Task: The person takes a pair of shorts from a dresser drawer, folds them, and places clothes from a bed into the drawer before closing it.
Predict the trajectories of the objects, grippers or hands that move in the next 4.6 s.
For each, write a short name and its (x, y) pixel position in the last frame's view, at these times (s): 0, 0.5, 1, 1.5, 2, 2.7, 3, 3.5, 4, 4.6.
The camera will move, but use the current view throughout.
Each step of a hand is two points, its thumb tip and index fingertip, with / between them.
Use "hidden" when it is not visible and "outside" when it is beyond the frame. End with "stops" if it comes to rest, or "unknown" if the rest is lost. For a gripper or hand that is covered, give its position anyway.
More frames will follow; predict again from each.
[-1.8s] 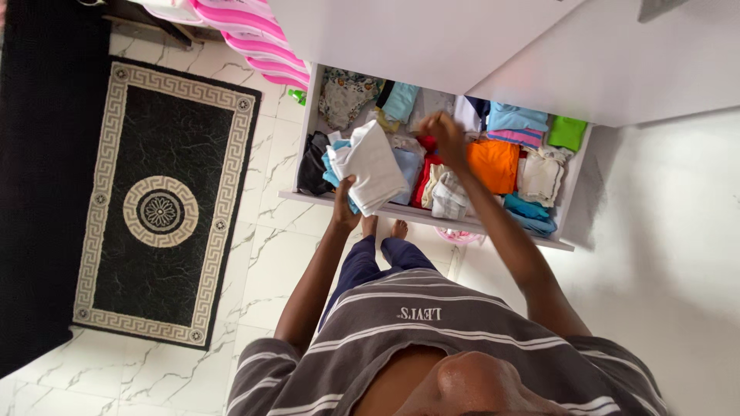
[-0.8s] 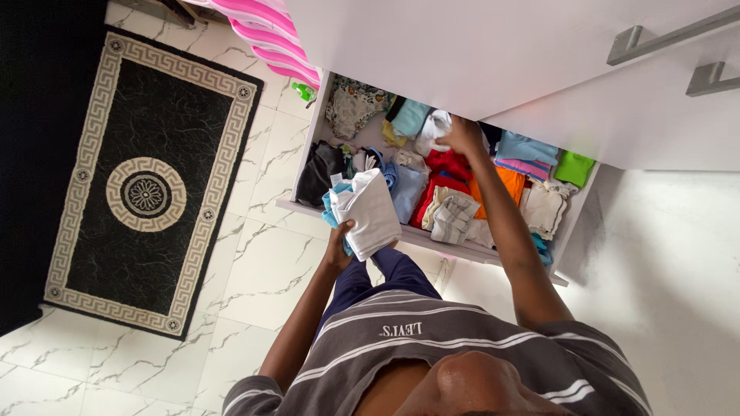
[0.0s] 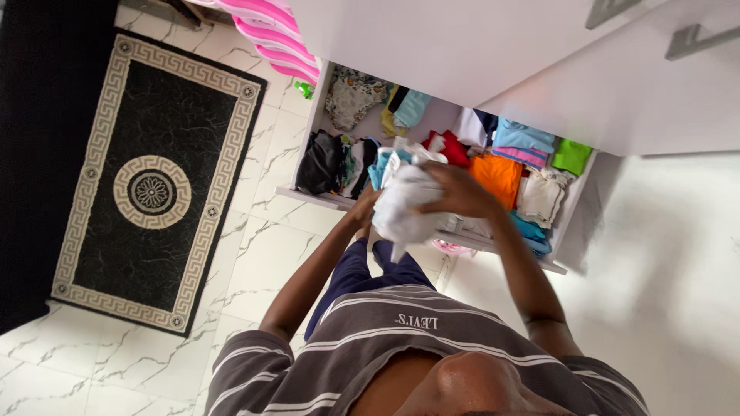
stack of folded white and blue clothes: (391, 173) (382, 218) (371, 238) (356, 234) (348, 233) (337, 229) (339, 230) (350, 227) (347, 228) (362, 199)
small folded white garment: (407, 206) (384, 226) (372, 245) (356, 242) (350, 241) (339, 236) (341, 236) (352, 232) (349, 233) (365, 202)
folded red garment: (446, 148) (446, 148) (450, 140) (476, 291) (447, 263) (464, 195) (477, 167) (470, 140) (434, 157) (367, 175)
white drawer of colourful clothes: (437, 168) (437, 168) (437, 168) (437, 168) (437, 168) (447, 135) (451, 120) (451, 102) (461, 111) (461, 111)
left hand: (386, 192)/(389, 180) (368, 222)/(382, 212) (356, 237)/(372, 227) (340, 232)/(358, 224) (332, 229)/(351, 221) (323, 224)/(344, 216) (324, 226)/(345, 218) (329, 223)/(350, 216) (325, 224)/(346, 215) (350, 202)/(354, 196)
right hand: (411, 210)/(414, 163) (448, 140)/(456, 116) (461, 144)/(467, 137) (494, 266)/(485, 258) (470, 246)/(455, 245) (484, 180)/(474, 180) (492, 145)/(484, 143) (493, 120)/(484, 119) (436, 141)/(433, 132) (407, 178)/(420, 161)

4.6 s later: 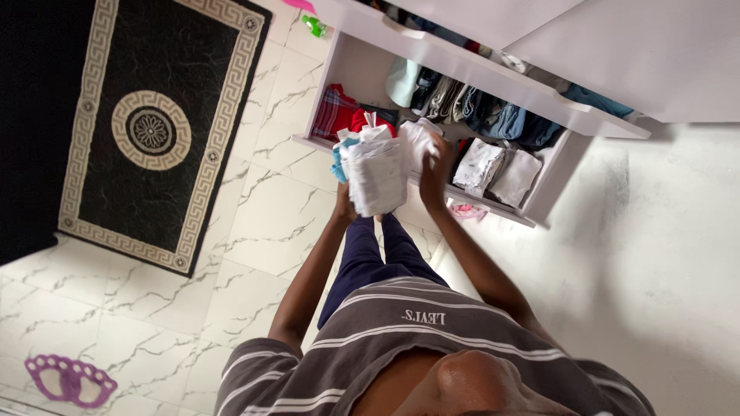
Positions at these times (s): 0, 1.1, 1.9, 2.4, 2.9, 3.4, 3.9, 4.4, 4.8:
stack of folded white and blue clothes: (372, 170) (451, 157) (451, 162) (446, 168) stops
folded red garment: (368, 122) (368, 122) (368, 122) (368, 122) (368, 122) (368, 122) (368, 122) (364, 133) (361, 138)
left hand: (360, 173)/(364, 166) (457, 164)/(429, 149) (459, 171)/(438, 158) (456, 175)/(428, 155) (455, 174)/(437, 164) (448, 176)/(426, 154) (428, 167)/(434, 160) (366, 132)/(346, 129) (350, 117)/(351, 128)
right hand: (423, 153)/(438, 135) (459, 167)/(477, 162) (462, 166)/(469, 164) (449, 176)/(466, 173) (449, 173)/(465, 169) (447, 170)/(468, 165) (452, 164)/(477, 160) (364, 138)/(374, 143) (362, 145)/(364, 130)

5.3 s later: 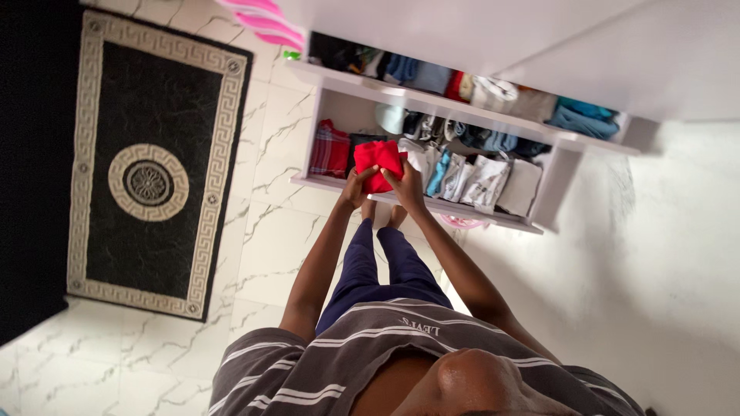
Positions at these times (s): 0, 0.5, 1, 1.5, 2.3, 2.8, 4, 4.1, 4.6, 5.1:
folded red garment: (378, 164) (456, 167) (448, 148) (442, 146) (447, 154) stops
white drawer of colourful clothes: (462, 95) (462, 95) (462, 95) (462, 95) (473, 97) (456, 130) (443, 153) (443, 153) (440, 158) (445, 124)
folded white and grey checked shorts: (494, 95) (494, 95) (494, 95) (494, 95) (494, 95) (494, 95) (478, 218) (480, 222) (622, 277) (622, 277)
left hand: (375, 166)/(379, 158) (451, 173)/(447, 152) (457, 164)/(448, 147) (455, 154)/(449, 153) (432, 112)/(429, 90) (405, 158)/(406, 149) (453, 167)/(443, 152) (449, 173)/(438, 153) (306, 168)/(286, 171) (320, 106)/(296, 115)
right hand: (384, 171)/(391, 162) (464, 178)/(470, 167) (462, 143)/(463, 136) (456, 142)/(459, 130) (519, 123)/(533, 118) (494, 173)/(498, 172) (464, 170)/(479, 168) (463, 172)/(480, 166) (581, 224)/(575, 236) (587, 170)/(593, 185)

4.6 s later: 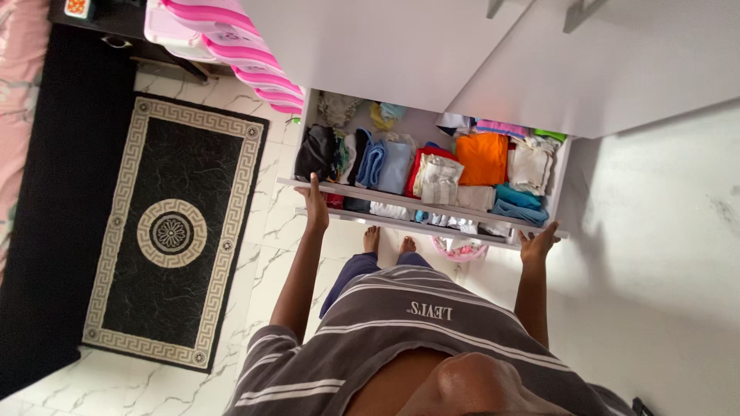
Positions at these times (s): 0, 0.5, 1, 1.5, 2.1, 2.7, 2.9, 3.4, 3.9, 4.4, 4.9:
white drawer of colourful clothes: (430, 164) (432, 135) (440, 124) (442, 127) (442, 133) (438, 152) (434, 150) stops
folded white and grey checked shorts: (439, 180) (439, 180) (439, 180) (439, 180) (439, 180) (439, 180) (439, 180) (484, 137) (475, 145) (500, 144) (489, 134)
left hand: (312, 175)/(295, 183) (324, 122)/(304, 135) (329, 97)/(304, 108) (338, 103)/(303, 111) (338, 118)/(307, 128) (332, 157)/(303, 164) (330, 155)/(298, 163) (437, 168)/(433, 143) (461, 166)/(457, 146) (458, 176)/(458, 150) (458, 181)/(461, 156)
right hand: (565, 216)/(564, 233) (561, 166)/(572, 182) (454, 140)/(463, 123) (433, 124)/(446, 99) (434, 139)/(443, 119) (427, 178)/(437, 156) (436, 175)/(440, 155) (448, 158)/(456, 143) (469, 154)/(482, 137) (505, 127)/(507, 129) (487, 126)/(523, 111)

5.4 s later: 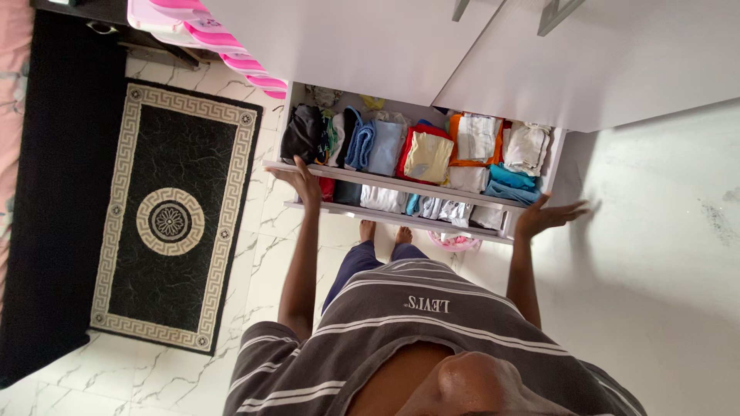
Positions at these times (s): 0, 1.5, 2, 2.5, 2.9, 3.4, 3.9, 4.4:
white drawer of colourful clothes: (422, 151) (431, 105) (431, 105) (431, 105) (431, 105) (429, 111) (433, 103) (433, 103)
white drawer of white clothes and jeans: (405, 210) (405, 210) (416, 156) (418, 147) (419, 132) (415, 118) stops
left hand: (297, 154)/(263, 167) (300, 95)/(288, 94) (315, 168)/(292, 199) (308, 144)/(298, 173) (306, 109)/(305, 111) (297, 87)/(304, 97) (350, 117)/(342, 119) (360, 156)/(356, 141)
right hand: (556, 186)/(599, 201) (559, 148)/(558, 148) (516, 210)/(522, 228) (536, 186)/(515, 195) (547, 154)/(527, 162) (559, 127)/(535, 134) (456, 157)/(472, 151) (438, 167)/(449, 157)

